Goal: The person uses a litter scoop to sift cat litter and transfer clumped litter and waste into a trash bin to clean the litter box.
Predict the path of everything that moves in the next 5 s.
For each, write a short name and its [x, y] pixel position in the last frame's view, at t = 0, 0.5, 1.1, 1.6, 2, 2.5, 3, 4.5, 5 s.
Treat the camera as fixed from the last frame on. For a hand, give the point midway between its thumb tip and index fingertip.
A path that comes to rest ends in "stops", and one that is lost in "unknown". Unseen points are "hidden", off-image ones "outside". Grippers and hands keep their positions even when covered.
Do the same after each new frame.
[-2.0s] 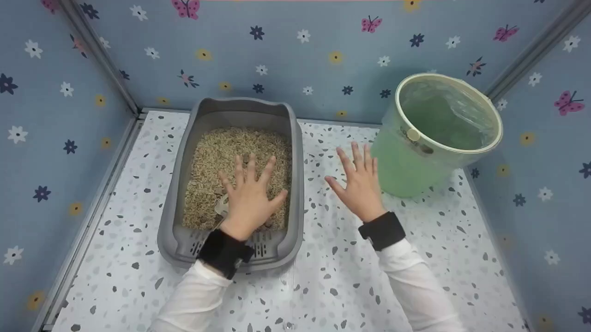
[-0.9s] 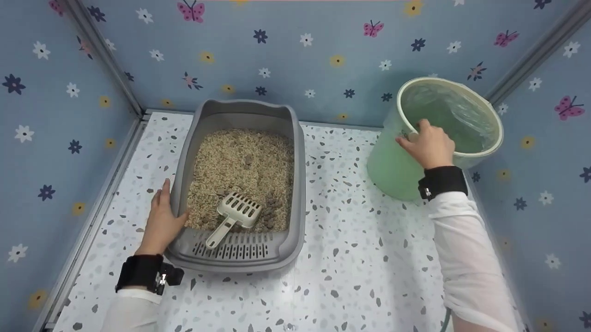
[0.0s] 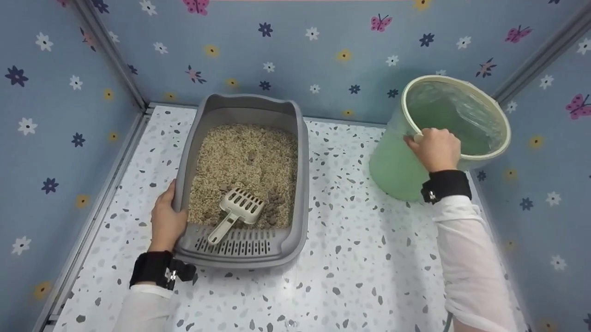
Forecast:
green trash bin with liner: [440, 137] [433, 144] [424, 155] [418, 166] [418, 171] stops
left hand: [172, 190] [172, 190] [172, 191] [172, 190] [172, 190] [171, 190] [174, 193] [225, 219] [220, 219]
right hand: [408, 138] [402, 151] [396, 172] [394, 192] [395, 202] [393, 207] [383, 194] [275, 221] [276, 220]

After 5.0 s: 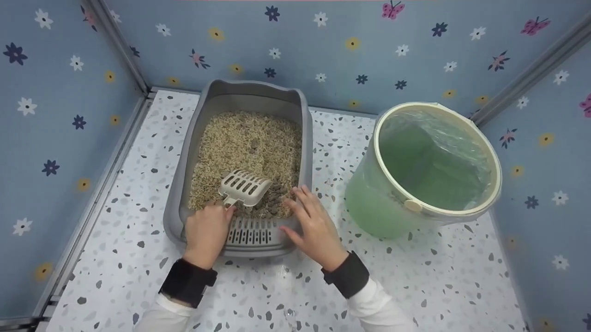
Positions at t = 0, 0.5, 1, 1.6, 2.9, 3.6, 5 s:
beige slotted litter scoop: [239, 193] [247, 180] [260, 179] [275, 187] [297, 215] [299, 220] [305, 220]
left hand: [222, 207] [226, 201] [235, 196] [249, 215] [271, 238] [271, 242] [268, 237]
right hand: [278, 209] [293, 196] [299, 192] [302, 184] [306, 181] [307, 194] [314, 198]

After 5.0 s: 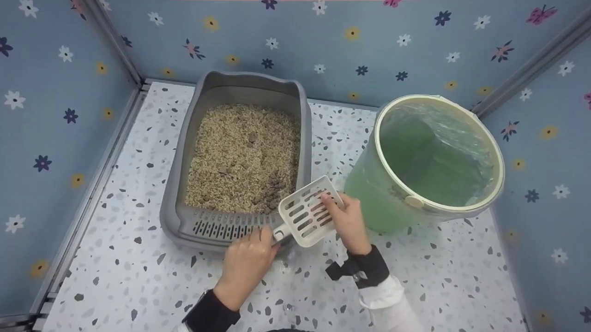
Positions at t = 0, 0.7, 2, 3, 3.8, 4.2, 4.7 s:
beige slotted litter scoop: [304, 216] [289, 201] [217, 171] [201, 172] [201, 171] [207, 172] [233, 180]
left hand: [267, 234] [250, 223] [184, 190] [163, 166] [170, 157] [176, 156] [208, 176]
right hand: [314, 194] [351, 178] [495, 165] [488, 168] stops

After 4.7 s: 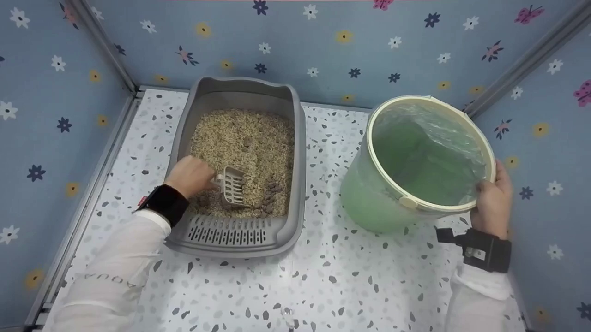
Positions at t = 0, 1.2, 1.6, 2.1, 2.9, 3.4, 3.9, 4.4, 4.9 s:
beige slotted litter scoop: [228, 185] [265, 189] [263, 182] [252, 168] [245, 157] [239, 170] [238, 162] [237, 154] [250, 129]
left hand: [202, 181] [238, 188] [230, 183] [216, 176] [212, 172] [201, 167] [199, 170] [198, 169] [209, 144]

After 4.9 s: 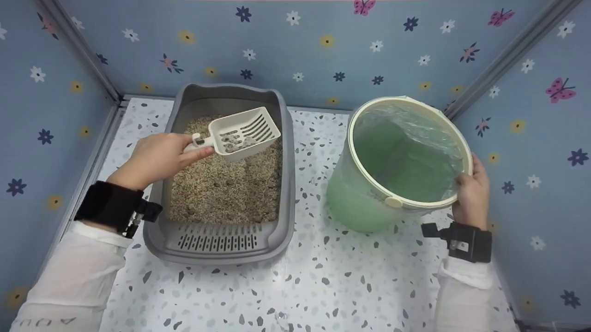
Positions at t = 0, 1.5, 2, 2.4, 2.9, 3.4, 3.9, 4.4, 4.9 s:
beige slotted litter scoop: [236, 135] [373, 134] [386, 141] [400, 154] [360, 114] [269, 101] [203, 155] [184, 174] [206, 177]
left hand: [195, 151] [336, 137] [346, 133] [353, 140] [311, 120] [236, 123] [176, 160] [151, 172] [177, 172]

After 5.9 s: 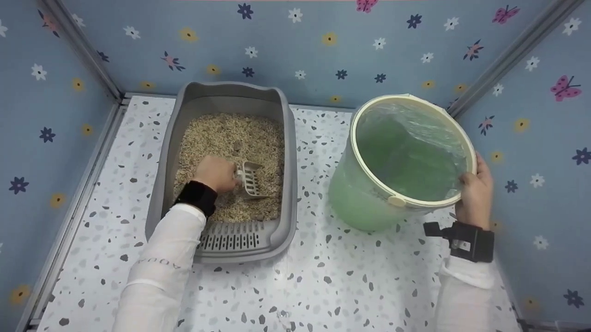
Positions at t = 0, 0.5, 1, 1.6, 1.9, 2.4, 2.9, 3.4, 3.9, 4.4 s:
beige slotted litter scoop: [251, 179] [256, 178] [257, 178] [251, 165] [248, 151] [237, 138] [234, 132] [226, 139] [228, 142] [227, 145]
left hand: [228, 177] [232, 176] [224, 174] [214, 169] [210, 162] [204, 158] [199, 150] [183, 139] [185, 146] [191, 165]

